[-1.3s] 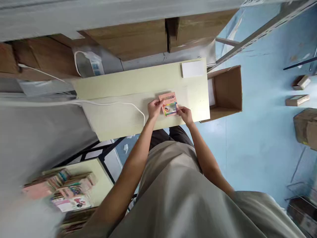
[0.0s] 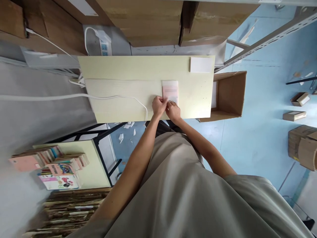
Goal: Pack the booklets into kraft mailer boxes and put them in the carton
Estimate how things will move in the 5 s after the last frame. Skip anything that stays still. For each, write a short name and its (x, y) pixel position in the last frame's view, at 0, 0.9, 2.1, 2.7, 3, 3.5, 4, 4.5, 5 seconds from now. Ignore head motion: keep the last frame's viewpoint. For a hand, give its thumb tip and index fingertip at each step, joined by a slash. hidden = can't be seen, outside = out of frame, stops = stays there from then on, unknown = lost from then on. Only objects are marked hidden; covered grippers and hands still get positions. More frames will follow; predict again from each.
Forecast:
small pink booklet: (170, 93) (170, 94) (158, 100) (157, 98) (152, 99) stops
white translucent foam wrap: (170, 91) (170, 91) (158, 98) (156, 96) (151, 98) stops
black and yellow utility knife: hidden hidden outside outside outside outside outside (165, 70) (166, 100)
left hand: (166, 98)/(164, 100) (180, 101)/(168, 97) unknown
right hand: (167, 106)/(165, 107) (176, 88)/(176, 87) (157, 87)/(157, 84) (162, 106)/(158, 102) (158, 89)/(157, 85) outside outside (167, 78)/(167, 66) (164, 108)/(167, 102)

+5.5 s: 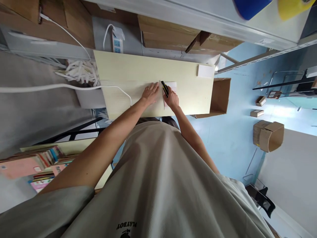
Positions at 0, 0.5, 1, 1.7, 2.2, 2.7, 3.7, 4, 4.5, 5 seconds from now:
small pink booklet: (171, 93) (171, 93) (171, 93) (171, 93) (171, 93) (171, 93) (170, 96) (169, 95) (179, 97) (192, 85)
white translucent foam wrap: (171, 90) (171, 90) (171, 90) (171, 90) (171, 90) (171, 90) (169, 94) (168, 94) (178, 95) (190, 83)
black and yellow utility knife: (165, 89) (164, 89) (164, 92) (168, 119) (178, 103) outside outside stops
left hand: (162, 99)/(161, 86) (163, 98)/(162, 84) (165, 98)/(163, 85) (164, 101)/(161, 84) (158, 101)/(157, 91) (194, 35)/outside (165, 109)/(163, 98) (165, 111)/(163, 98) (168, 102)/(159, 90) (187, 89)/(182, 90)
right hand: (166, 95)/(167, 87) (164, 92)/(166, 85) (165, 96)/(165, 89) (171, 120)/(168, 118) (177, 109)/(179, 101) (203, 12)/outside (173, 98)/(176, 96) (172, 99)/(174, 100) (180, 99)/(184, 100) (197, 92)/(200, 92)

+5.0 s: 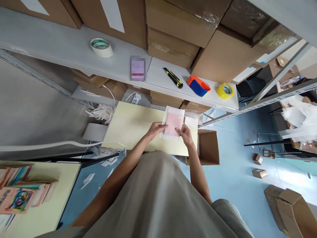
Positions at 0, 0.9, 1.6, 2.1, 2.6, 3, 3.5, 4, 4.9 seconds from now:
small pink booklet: (173, 124) (158, 125) (131, 123) (126, 113) (127, 117) stops
white translucent foam wrap: (173, 123) (158, 125) (131, 123) (126, 112) (127, 116) stops
left hand: (168, 125)/(167, 128) (152, 123)/(153, 123) (129, 127)/(130, 124) (122, 119)/(122, 118) unknown
right hand: (176, 128)/(181, 130) (165, 122)/(166, 129) (129, 118)/(134, 125) (118, 117)/(118, 120) (116, 122)/(121, 124) (105, 138)/(109, 139) (46, 202)/(64, 195) outside outside

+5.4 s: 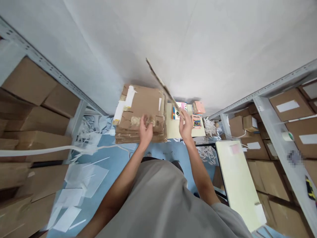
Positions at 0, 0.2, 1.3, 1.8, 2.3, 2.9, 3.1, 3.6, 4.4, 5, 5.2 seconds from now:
kraft mailer box with white labels: (163, 86) (209, 109) (260, 177) (260, 177) (258, 177) (261, 179) (257, 177) stops
left hand: (153, 120)/(145, 112) (170, 114)/(164, 107) (256, 164)/(247, 158) (251, 162)/(249, 160) (249, 165)/(250, 166) (262, 168)/(251, 167) (260, 171)/(249, 165) (254, 168)/(248, 167) (252, 167)/(252, 167) (250, 165)/(251, 167) (252, 167)/(251, 167)
right hand: (180, 117)/(178, 110) (213, 131)/(211, 128) (272, 199)/(267, 198) (265, 192)/(261, 194) (261, 190)/(254, 189) (271, 194)/(259, 191) (265, 189)/(258, 191) (268, 194)/(261, 193) (266, 191)/(261, 191) stops

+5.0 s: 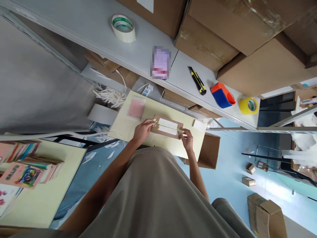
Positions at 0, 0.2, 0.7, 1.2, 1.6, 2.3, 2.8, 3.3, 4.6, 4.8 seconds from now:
orange and blue tape dispenser: (223, 95) (223, 95) (223, 95) (223, 95) (223, 95) (223, 95) (223, 95) (223, 95) (191, 115) (175, 123)
left hand: (152, 125)/(156, 124) (154, 125)/(156, 123) (155, 123)/(157, 122) (154, 123)/(156, 122) (155, 124)/(157, 123) (153, 123)/(154, 120) (153, 123)/(151, 121) (154, 119)/(149, 114) (162, 116)/(161, 116) (153, 118)/(159, 116)
right hand: (180, 132)/(180, 130) (180, 132)/(180, 130) (179, 131)/(180, 130) (180, 131)/(179, 131) (180, 131)/(179, 131) (179, 130)/(178, 130) (180, 131)/(179, 129) (180, 131)/(179, 129) (189, 122)/(191, 121) (174, 130)/(180, 129)

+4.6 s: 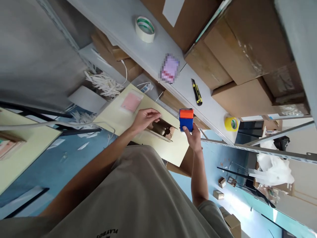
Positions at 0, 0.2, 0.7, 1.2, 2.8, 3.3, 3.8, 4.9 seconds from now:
kraft mailer box with white labels: (161, 129) (161, 129) (161, 129) (161, 129) (161, 129) (163, 130) (163, 131) (165, 138)
orange and blue tape dispenser: (186, 120) (171, 124) (155, 125) (149, 126) (167, 133) (168, 126) (167, 129) (161, 125)
left hand: (162, 115)/(159, 115) (154, 114)/(157, 115) (142, 120)/(145, 115) (131, 116)/(136, 115) (142, 117)/(141, 120) (148, 118)/(144, 121) (145, 119)/(145, 122) (152, 128)/(160, 115)
right hand: (184, 125)/(185, 126) (169, 130)/(173, 131) (153, 132)/(158, 128) (147, 133)/(153, 131) (163, 136)/(173, 141) (164, 127)/(175, 134) (163, 129)/(175, 136) (157, 127)/(169, 133)

